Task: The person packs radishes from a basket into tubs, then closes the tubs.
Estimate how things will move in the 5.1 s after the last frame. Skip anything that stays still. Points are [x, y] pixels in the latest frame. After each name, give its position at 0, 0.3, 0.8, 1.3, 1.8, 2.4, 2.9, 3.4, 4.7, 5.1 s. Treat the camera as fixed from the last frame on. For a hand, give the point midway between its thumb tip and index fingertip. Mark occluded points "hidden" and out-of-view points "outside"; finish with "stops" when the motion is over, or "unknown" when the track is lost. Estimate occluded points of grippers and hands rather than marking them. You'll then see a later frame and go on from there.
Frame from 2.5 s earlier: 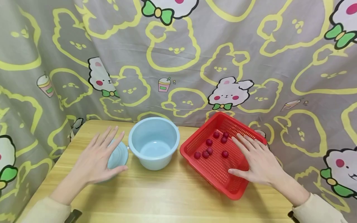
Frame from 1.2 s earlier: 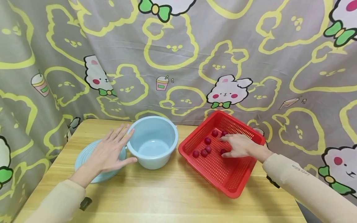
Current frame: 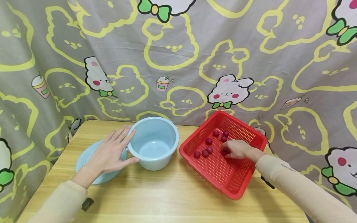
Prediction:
small red radish: [224, 152] [224, 153] [225, 153] [223, 149] [219, 144] [210, 139] [195, 134] [181, 131] [160, 140] [159, 148]
right hand: [225, 155] [225, 155] [226, 155] [223, 152] [219, 147] [210, 142] [195, 137] [179, 134] [158, 142] [158, 143]

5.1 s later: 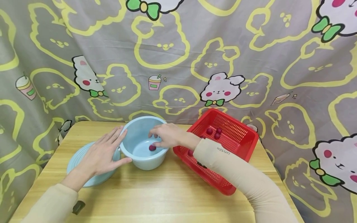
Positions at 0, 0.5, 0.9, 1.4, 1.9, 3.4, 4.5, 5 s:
right hand: [151, 142] [152, 142] [159, 137] [173, 136] [188, 138] [202, 147] stops

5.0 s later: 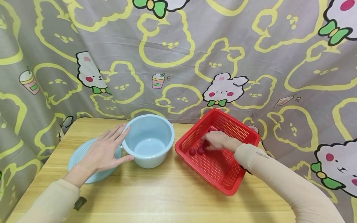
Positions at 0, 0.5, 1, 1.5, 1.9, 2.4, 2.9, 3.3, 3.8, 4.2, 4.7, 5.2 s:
small red radish: [204, 146] [203, 143] [202, 139] [203, 136] [199, 136] [189, 133] [174, 129] [165, 128] [157, 133] [154, 139] [148, 142] [148, 142]
right hand: [205, 148] [204, 146] [202, 143] [201, 140] [198, 139] [188, 136] [172, 131] [162, 130] [154, 136] [151, 141] [154, 137] [165, 131]

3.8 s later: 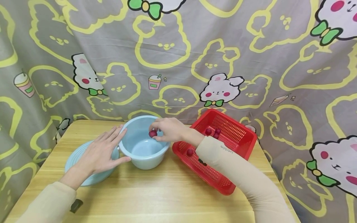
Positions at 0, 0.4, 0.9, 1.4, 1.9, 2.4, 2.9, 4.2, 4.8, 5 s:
small red radish: [153, 133] [149, 139] [143, 142] stops
right hand: [151, 136] [148, 142] [151, 138] [162, 132] [177, 129] [193, 128] [201, 129] [201, 139] stops

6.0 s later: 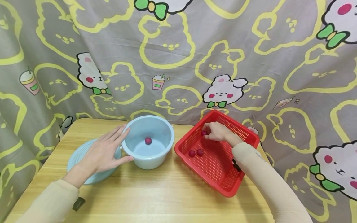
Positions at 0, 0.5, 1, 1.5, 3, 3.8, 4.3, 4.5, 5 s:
small red radish: [204, 133] [203, 132] [200, 131] [195, 130] [171, 130] [158, 137] [157, 140] [157, 142] [156, 144]
right hand: [204, 135] [204, 134] [200, 133] [195, 132] [169, 132] [156, 138] [154, 141] [154, 142] [153, 145]

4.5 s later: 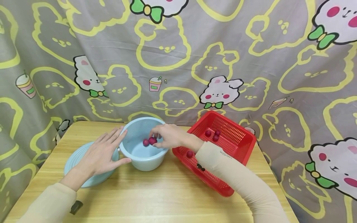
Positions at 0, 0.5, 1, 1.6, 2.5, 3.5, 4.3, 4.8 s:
small red radish: [153, 141] [152, 143] [140, 146] stops
right hand: [151, 143] [151, 146] [150, 145] [154, 140] [170, 137] [186, 147] [193, 149] [195, 148]

